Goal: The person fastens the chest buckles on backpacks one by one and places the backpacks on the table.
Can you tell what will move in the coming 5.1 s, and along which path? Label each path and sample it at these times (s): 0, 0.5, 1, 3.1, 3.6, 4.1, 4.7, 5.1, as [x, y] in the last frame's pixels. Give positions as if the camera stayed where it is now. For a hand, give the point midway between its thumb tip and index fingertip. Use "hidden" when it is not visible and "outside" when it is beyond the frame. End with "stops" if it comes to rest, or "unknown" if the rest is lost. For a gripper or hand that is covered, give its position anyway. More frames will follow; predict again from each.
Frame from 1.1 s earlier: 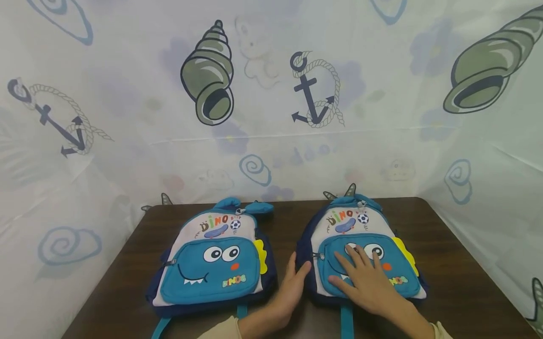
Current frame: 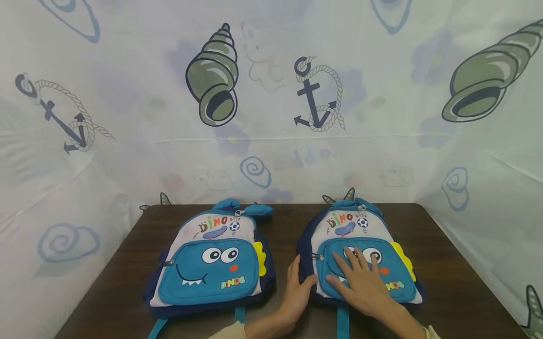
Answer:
blue dinosaur backpack: [358, 255] [358, 255] [358, 255] [349, 244] [361, 245] [367, 246] [372, 248] [373, 246]
left hand: [301, 262] [302, 259] [304, 259] [361, 234] [375, 228] [377, 225] stops

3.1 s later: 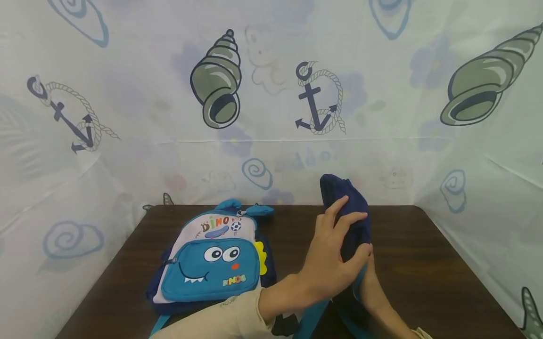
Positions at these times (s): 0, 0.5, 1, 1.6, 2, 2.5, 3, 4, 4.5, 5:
blue dinosaur backpack: [348, 243] [360, 244] [366, 245] [371, 246] stops
left hand: [359, 231] [373, 225] [375, 223] [374, 222] [376, 221] [370, 216] [368, 217] [346, 220] [321, 232] [339, 252]

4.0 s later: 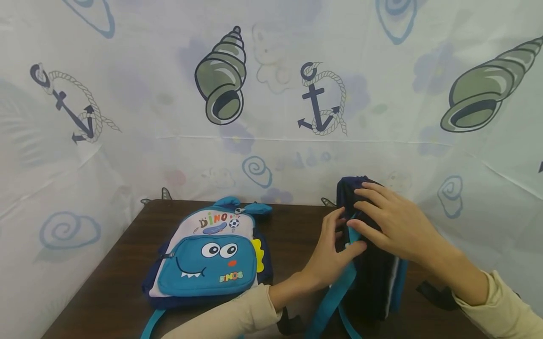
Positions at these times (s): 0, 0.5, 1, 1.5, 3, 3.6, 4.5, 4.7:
blue dinosaur backpack: [372, 249] [373, 249] [372, 249] [372, 249] [386, 242] [384, 244] [375, 241] [373, 241]
left hand: [346, 221] [320, 232] [337, 253] [354, 263] [372, 263] [355, 259] [350, 267] [349, 267]
right hand: [344, 215] [344, 218] [343, 218] [343, 219] [375, 228] [383, 234] [382, 242] [381, 243]

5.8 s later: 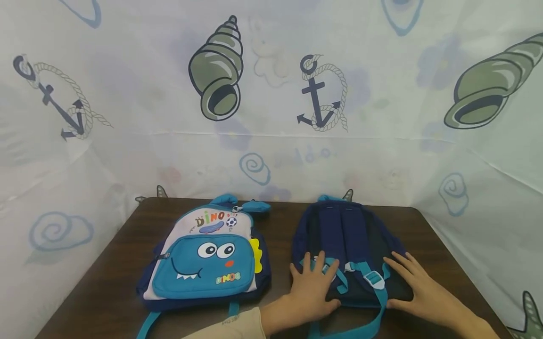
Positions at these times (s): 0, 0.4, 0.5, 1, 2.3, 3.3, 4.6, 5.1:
right hand: [377, 277] [381, 272] [379, 270] [357, 271] [347, 264] [352, 262] [357, 257] [359, 250]

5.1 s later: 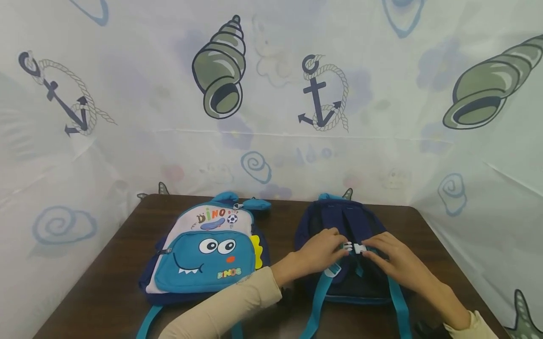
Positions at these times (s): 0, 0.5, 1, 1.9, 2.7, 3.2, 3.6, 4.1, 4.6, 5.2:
left hand: [341, 248] [344, 249] [343, 256] [337, 261] unknown
right hand: [357, 250] [357, 250] [355, 256] [345, 259] [322, 253] [301, 251] [282, 251] [259, 255] [237, 259] [188, 270]

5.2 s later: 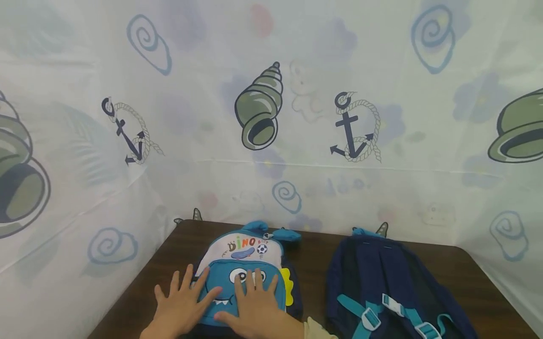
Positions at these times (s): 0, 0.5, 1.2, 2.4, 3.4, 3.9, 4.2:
blue dinosaur backpack: [238, 280] [238, 280] [240, 281] [256, 261] [264, 257] stops
left hand: [208, 278] [175, 291] [184, 280] [237, 228] [266, 222] [261, 218] [233, 230]
right hand: [219, 294] [189, 295] [195, 290] [244, 239] [284, 219] [223, 199] [227, 220]

